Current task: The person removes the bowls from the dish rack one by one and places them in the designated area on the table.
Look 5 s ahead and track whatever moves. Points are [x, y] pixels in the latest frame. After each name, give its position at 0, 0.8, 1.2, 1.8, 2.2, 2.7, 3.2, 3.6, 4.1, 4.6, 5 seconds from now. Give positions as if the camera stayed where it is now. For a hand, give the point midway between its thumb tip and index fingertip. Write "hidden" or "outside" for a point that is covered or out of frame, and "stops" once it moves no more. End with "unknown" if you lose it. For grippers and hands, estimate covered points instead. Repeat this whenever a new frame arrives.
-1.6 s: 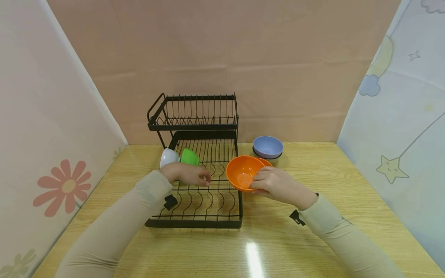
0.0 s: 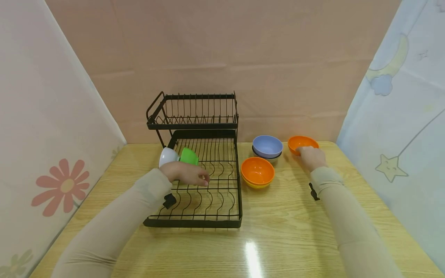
left hand: [212, 186] [213, 185] [212, 186] [212, 187] [213, 187] [214, 186] [213, 187] [207, 160] [187, 144] [190, 159] [190, 159]
right hand: [301, 156] [297, 160] [296, 160] [295, 157] [297, 145] [294, 167] [288, 186] stops

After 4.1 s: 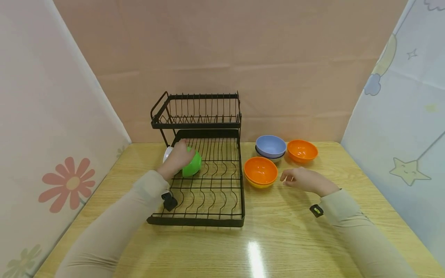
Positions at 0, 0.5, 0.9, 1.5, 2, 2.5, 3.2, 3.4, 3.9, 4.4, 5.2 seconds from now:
green bowl: [191, 162] [191, 162] [192, 162] [192, 161] [199, 157] [225, 152] [239, 171] stops
left hand: [191, 143] [193, 158] [194, 159] [191, 157] [199, 151] [228, 165] [236, 188] [236, 189] [236, 188] [237, 188] [241, 189]
right hand: [288, 185] [289, 184] [289, 185] [289, 186] [290, 186] [289, 186] [289, 186] [289, 186] [289, 176] [264, 170] [251, 190]

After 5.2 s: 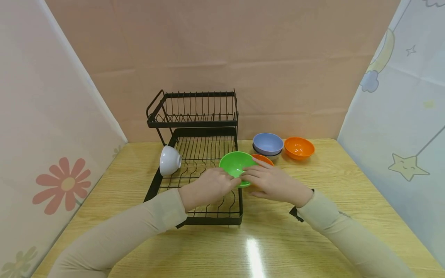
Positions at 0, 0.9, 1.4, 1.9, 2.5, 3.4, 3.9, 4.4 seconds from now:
green bowl: [239, 169] [240, 171] [242, 170] [245, 169] [246, 169] [252, 165] [303, 119] [310, 131]
left hand: [238, 187] [240, 189] [243, 189] [226, 148] [217, 172] [216, 190] stops
right hand: [249, 189] [251, 189] [253, 189] [256, 187] [257, 188] [262, 182] [306, 137] [310, 143]

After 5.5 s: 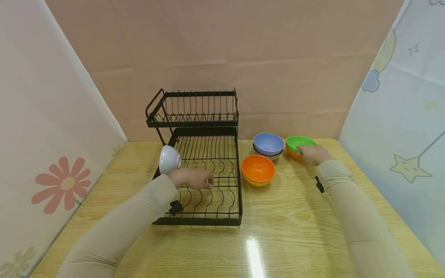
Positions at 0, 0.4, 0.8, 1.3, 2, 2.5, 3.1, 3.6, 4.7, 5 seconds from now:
left hand: [216, 190] [216, 190] [216, 189] [216, 189] [217, 189] [217, 188] [218, 185] [174, 147] [168, 154] [176, 151]
right hand: [302, 152] [302, 152] [302, 152] [299, 151] [294, 147] [287, 166] [286, 178] stops

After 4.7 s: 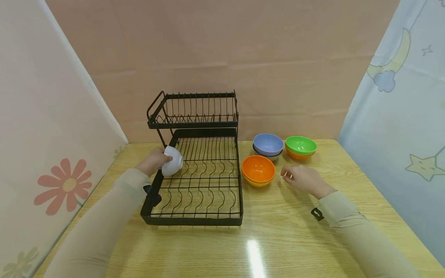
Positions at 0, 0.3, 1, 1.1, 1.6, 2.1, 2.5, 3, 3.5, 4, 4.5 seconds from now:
white bowl: [172, 161] [177, 158] [235, 155] [237, 158] [241, 169] [242, 169] [245, 168] [244, 169] [245, 170] [248, 170] [254, 168]
left hand: [169, 155] [177, 152] [234, 174] [235, 175] [237, 187] [239, 187] [241, 186] [241, 187] [241, 188] [246, 188] [219, 173]
right hand: [288, 178] [289, 178] [289, 180] [290, 180] [290, 180] [290, 145] [258, 173] [253, 189] [256, 191] [261, 191] [266, 189]

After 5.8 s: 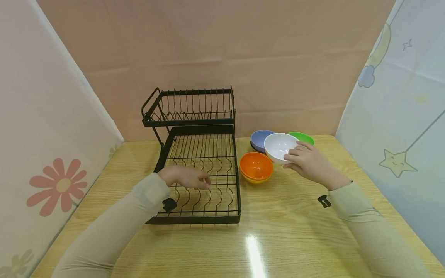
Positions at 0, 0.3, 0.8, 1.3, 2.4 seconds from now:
white bowl: [282, 148] [290, 154] [291, 163] stops
right hand: [291, 167] [297, 169] [298, 174] [297, 178] [296, 186]

